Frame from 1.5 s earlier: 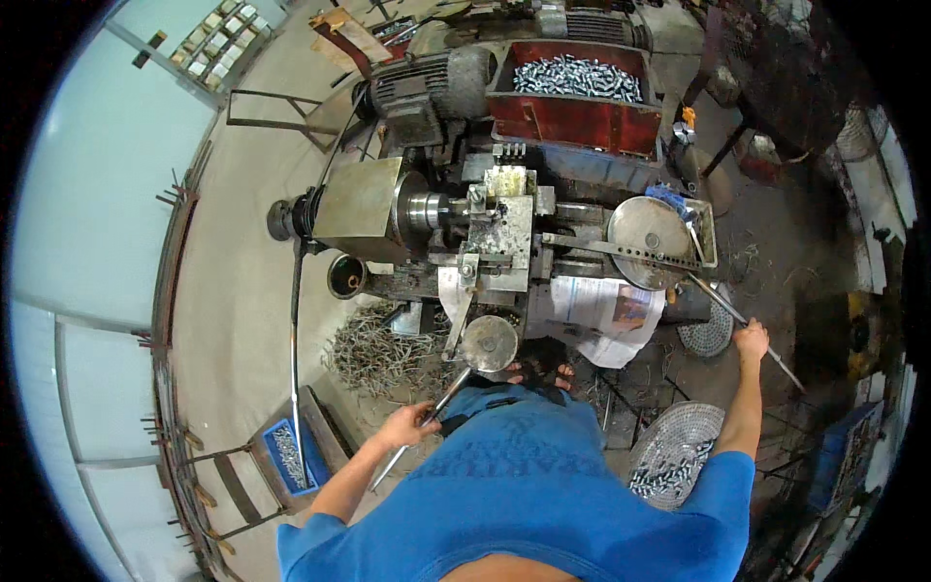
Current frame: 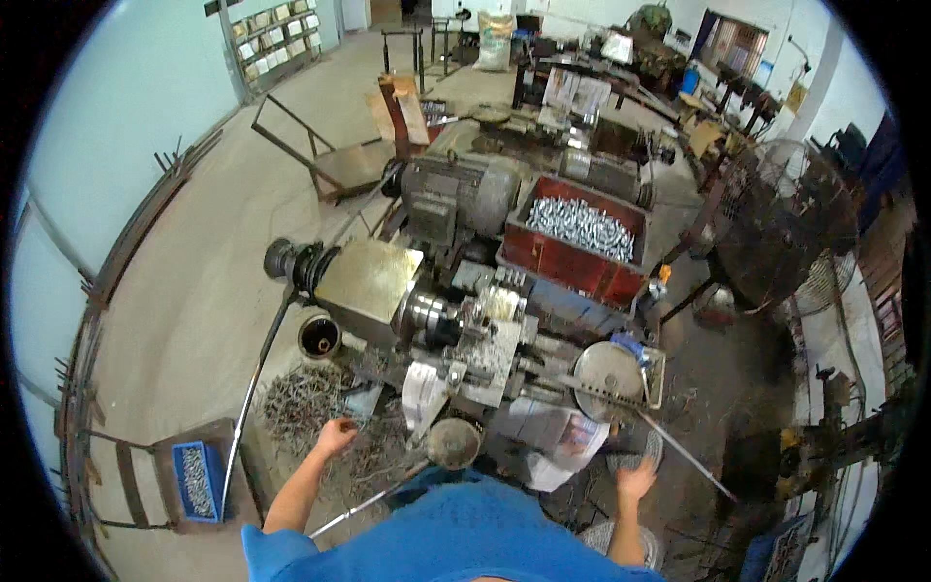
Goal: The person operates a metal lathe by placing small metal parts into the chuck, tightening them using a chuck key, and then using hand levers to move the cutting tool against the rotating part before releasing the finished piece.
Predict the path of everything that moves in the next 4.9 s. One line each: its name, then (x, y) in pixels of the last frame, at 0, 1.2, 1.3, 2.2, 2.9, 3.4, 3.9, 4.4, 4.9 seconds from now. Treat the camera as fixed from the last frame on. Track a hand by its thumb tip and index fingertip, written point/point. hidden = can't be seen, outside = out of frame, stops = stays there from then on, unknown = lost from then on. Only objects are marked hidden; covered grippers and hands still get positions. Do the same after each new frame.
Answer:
long bent steel lever with dark upper half: (250, 400) (250, 400) (250, 400) (284, 375) (274, 359) (281, 399) (278, 419) stops
small silver metal part: hidden (478, 316) (459, 313) hidden hidden hidden hidden hidden hidden
small silver metal part: hidden hidden hidden hidden (566, 576) (588, 560) (497, 433) (452, 371) (450, 317)
left hand: (358, 434)/(352, 426) (302, 365)/(298, 358) (251, 364)/(245, 361) (295, 395)/(293, 396) (277, 381)/(277, 387) (284, 401)/(278, 384) (497, 433)/(488, 434) (396, 387)/(403, 391) (269, 432)/(267, 431)
right hand: (624, 473)/(650, 455) (477, 345)/(471, 323) (458, 340)/(456, 327) (538, 335)/(538, 298) (558, 576)/(565, 578) (578, 557)/(583, 554) (505, 473)/(495, 443) (467, 399)/(454, 375) (455, 332)/(457, 325)

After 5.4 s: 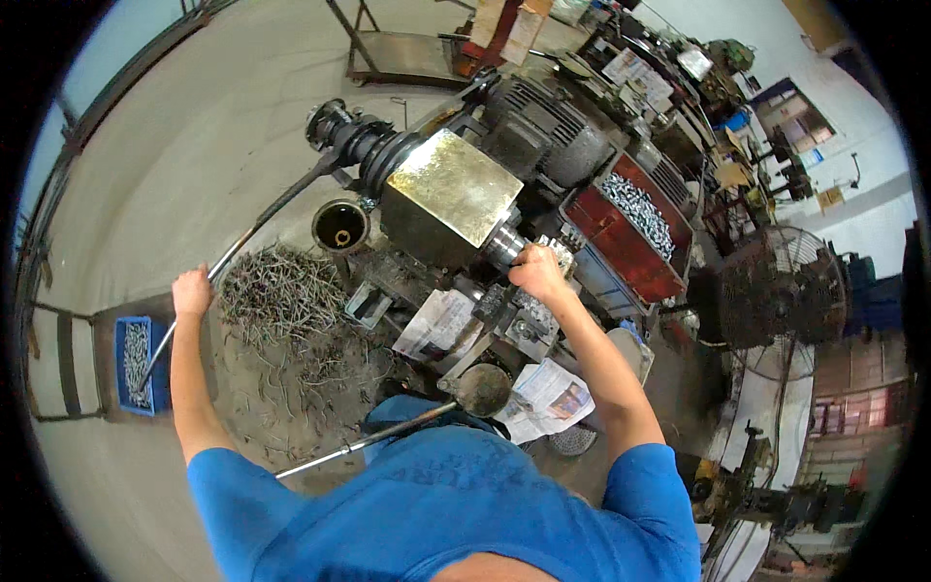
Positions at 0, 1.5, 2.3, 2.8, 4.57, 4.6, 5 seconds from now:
long bent steel lever with dark upper half: (227, 258) (265, 266) (265, 266) (265, 266) (347, 313) (352, 312) (625, 373)
shiny steel carriage feed lever: hidden (590, 456) (612, 467) (642, 465) stops
lathe tool carriage: (529, 317) (500, 290) (512, 291) (542, 303) stops
small silver metal part: (519, 258) (529, 262) (529, 262) (529, 262) (531, 257) (543, 261) hidden
left hand: (203, 283)/(202, 276) (306, 376)/(304, 371) (330, 322)/(325, 318) (357, 308)/(346, 304) (260, 355)/(254, 364) (260, 356)/(252, 365) (344, 309)/(343, 296)
right hand: (516, 270)/(518, 266) (581, 476)/(585, 479) (607, 468)/(615, 469) (591, 470)/(602, 459) (538, 269)/(543, 262) (548, 270)/(554, 260) (653, 336)/(656, 327)

